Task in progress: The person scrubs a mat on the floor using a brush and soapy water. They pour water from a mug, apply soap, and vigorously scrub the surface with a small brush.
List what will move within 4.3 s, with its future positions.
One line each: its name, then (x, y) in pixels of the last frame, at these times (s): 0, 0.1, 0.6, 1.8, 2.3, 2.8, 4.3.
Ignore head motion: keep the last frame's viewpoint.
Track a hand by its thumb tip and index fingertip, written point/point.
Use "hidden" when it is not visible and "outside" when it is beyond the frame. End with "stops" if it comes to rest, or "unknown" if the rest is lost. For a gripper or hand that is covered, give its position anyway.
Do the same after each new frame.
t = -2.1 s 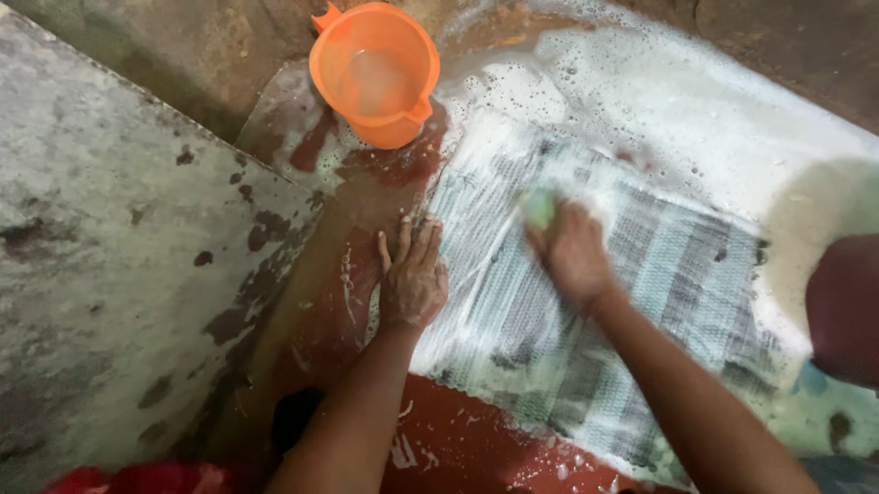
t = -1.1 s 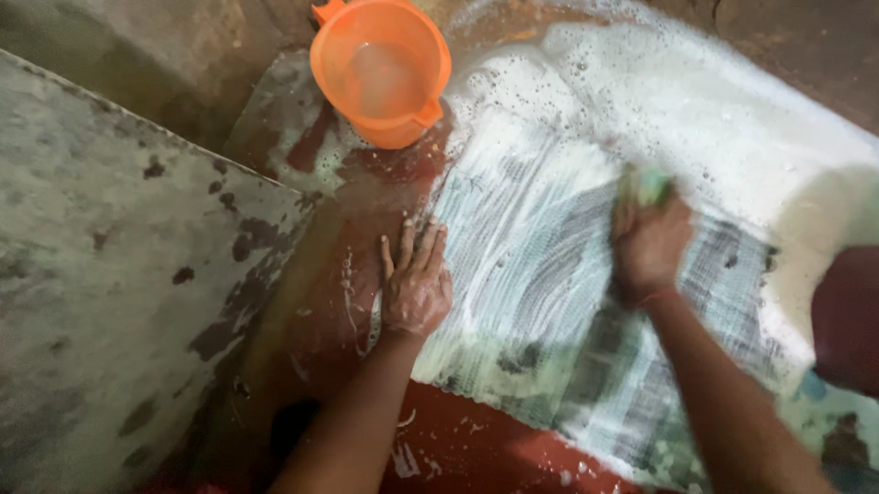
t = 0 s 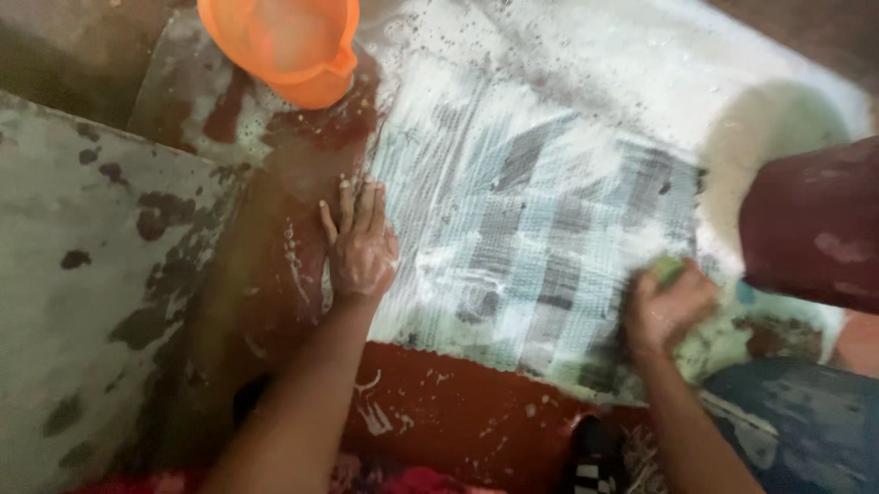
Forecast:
green oval scrub brush: (669, 280) (655, 271) (632, 324) (466, 272) (619, 288) (648, 306) (648, 306)
left hand: (388, 228)/(378, 187) (389, 228)/(377, 187) (386, 227)/(380, 190) (405, 255)/(403, 212) (420, 257)/(412, 215) outside outside
right hand: (636, 263)/(653, 251) (617, 244)/(646, 245) (611, 293)/(634, 275) (452, 245)/(471, 240) (615, 323)/(649, 278) outside outside

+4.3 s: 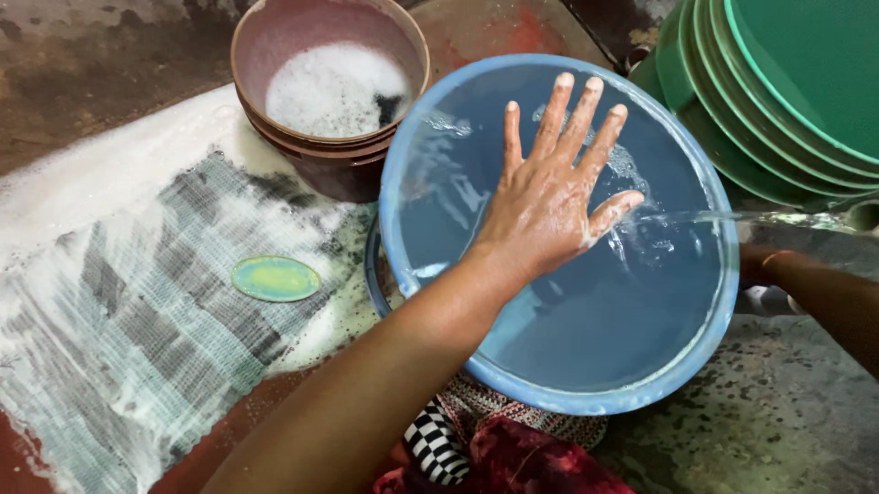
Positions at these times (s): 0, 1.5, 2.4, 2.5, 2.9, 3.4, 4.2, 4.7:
green oval scrub brush: (276, 279) (276, 279) (276, 279) (276, 279) (222, 364) (256, 308) (269, 295) (227, 314)
left hand: (637, 200)/(620, 108) (632, 187)/(603, 94) (146, 429)/(91, 424) (145, 433)/(91, 429) (130, 445)/(84, 437) (120, 450)/(81, 435) (128, 446)/(90, 431) (121, 457)/(70, 459)
right hand: (701, 282)/(694, 272) (663, 217)/(673, 212) (237, 420)/(232, 380) (227, 379)/(227, 333) (170, 376)/(187, 341) (208, 330)/(223, 306) (221, 300)/(227, 291) (194, 314)/(177, 306)

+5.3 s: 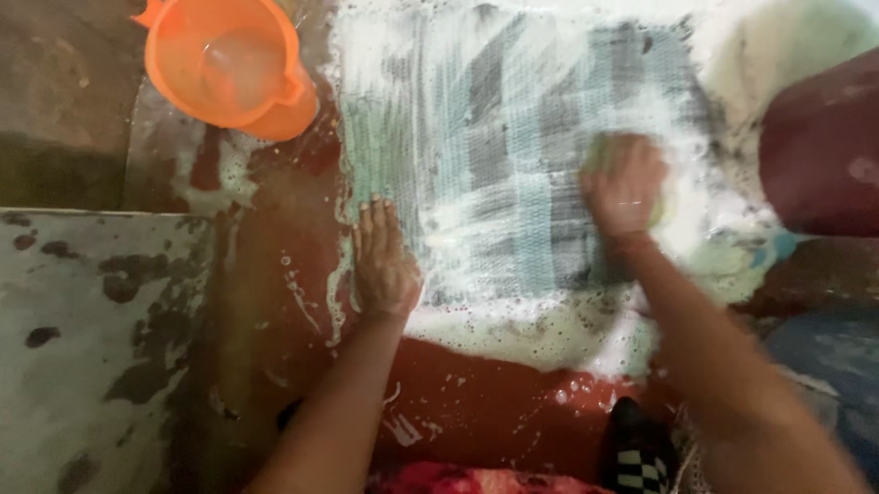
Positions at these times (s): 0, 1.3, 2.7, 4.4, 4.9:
green oval scrub brush: (625, 178) (499, 232) (615, 219) hidden hidden
left hand: (400, 246)/(386, 199) (437, 229)/(422, 190) (454, 234)/(429, 194) stops
right hand: (584, 147)/(593, 136) (485, 206)/(506, 187) (591, 211)/(632, 194) unknown

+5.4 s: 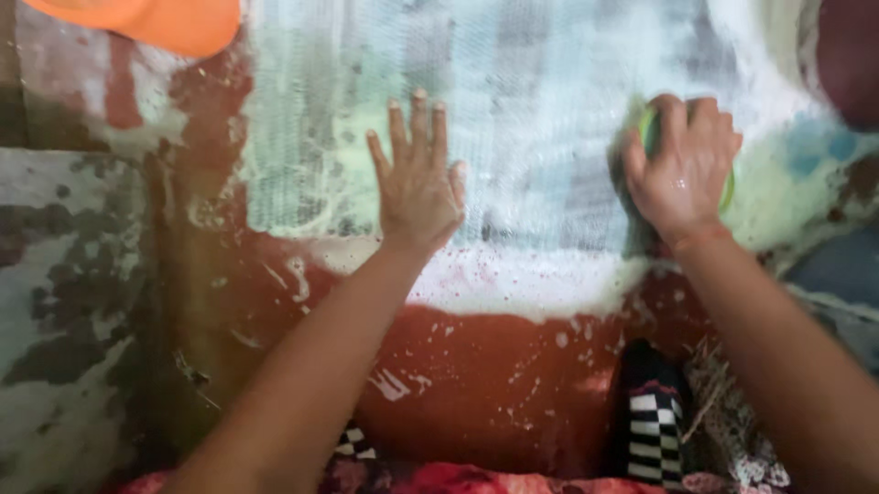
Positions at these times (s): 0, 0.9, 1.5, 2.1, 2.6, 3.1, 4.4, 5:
green oval scrub brush: (683, 156) (477, 194) (552, 196) (685, 141) (721, 124) (736, 91) (473, 121) (411, 108)
blue and grey striped mat: (488, 96) (500, 54) (508, 62) stops
left hand: (462, 160)/(439, 103) (445, 139)/(417, 81) (413, 137)/(386, 86) (421, 139)/(386, 87) (413, 133)/(383, 84) (413, 147)/(383, 96) (390, 144)/(363, 81) (388, 135)/(362, 86)
right hand: (639, 142)/(660, 119) (443, 168)/(464, 139) (534, 157)/(546, 166) (637, 112)/(655, 109) (651, 93)/(671, 94) (661, 55)/(683, 46) (431, 101)/(442, 89) (359, 109)/(371, 78)

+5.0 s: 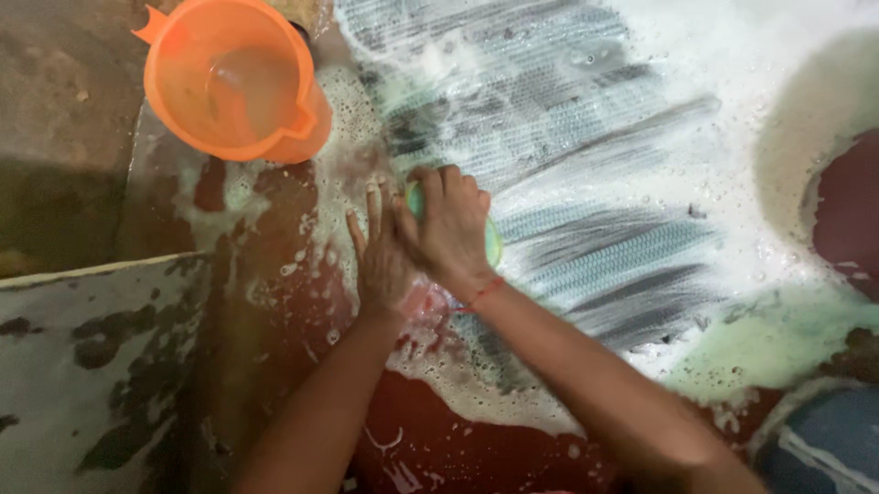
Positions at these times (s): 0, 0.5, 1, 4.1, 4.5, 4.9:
green oval scrub brush: (453, 224) (403, 197) (424, 185) (522, 209) (628, 199) (754, 194)
left hand: (428, 241)/(411, 195) (424, 223)/(398, 179) (426, 227)/(386, 192) (431, 237)/(379, 213) (432, 242)/(386, 225) (433, 238)/(378, 200)
right hand: (407, 218)/(422, 193) (382, 171)/(395, 154) (381, 175)/(399, 149) (485, 191)/(500, 177) (598, 154)/(617, 151) (718, 152)/(742, 142)

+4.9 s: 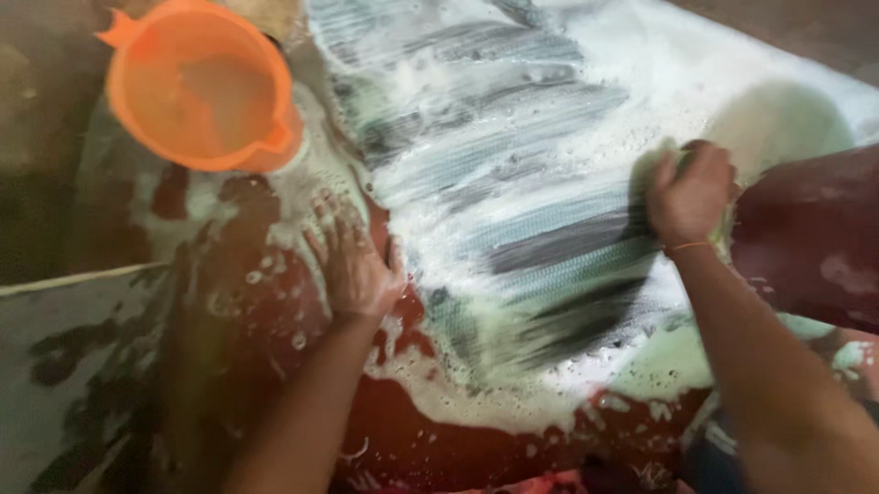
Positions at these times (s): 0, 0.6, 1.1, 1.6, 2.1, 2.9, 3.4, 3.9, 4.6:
green oval scrub brush: (696, 195) (611, 346) (560, 384) (709, 371) (698, 327) (456, 362) (433, 380) (458, 378) (556, 341)
left hand: (398, 231)/(343, 193) (415, 246)/(380, 246) (393, 267)/(366, 228) (406, 309)/(386, 258) (395, 296)/(369, 249) (410, 312)/(388, 249) (402, 313)/(387, 245) stops
right hand: (665, 154)/(686, 146) (572, 304)/(592, 297) (518, 339)/(538, 332) (670, 312)/(677, 327) (655, 270)/(669, 281) (414, 321)/(433, 320) (407, 340)/(410, 355) (426, 349)/(429, 363) (510, 297)/(524, 313)

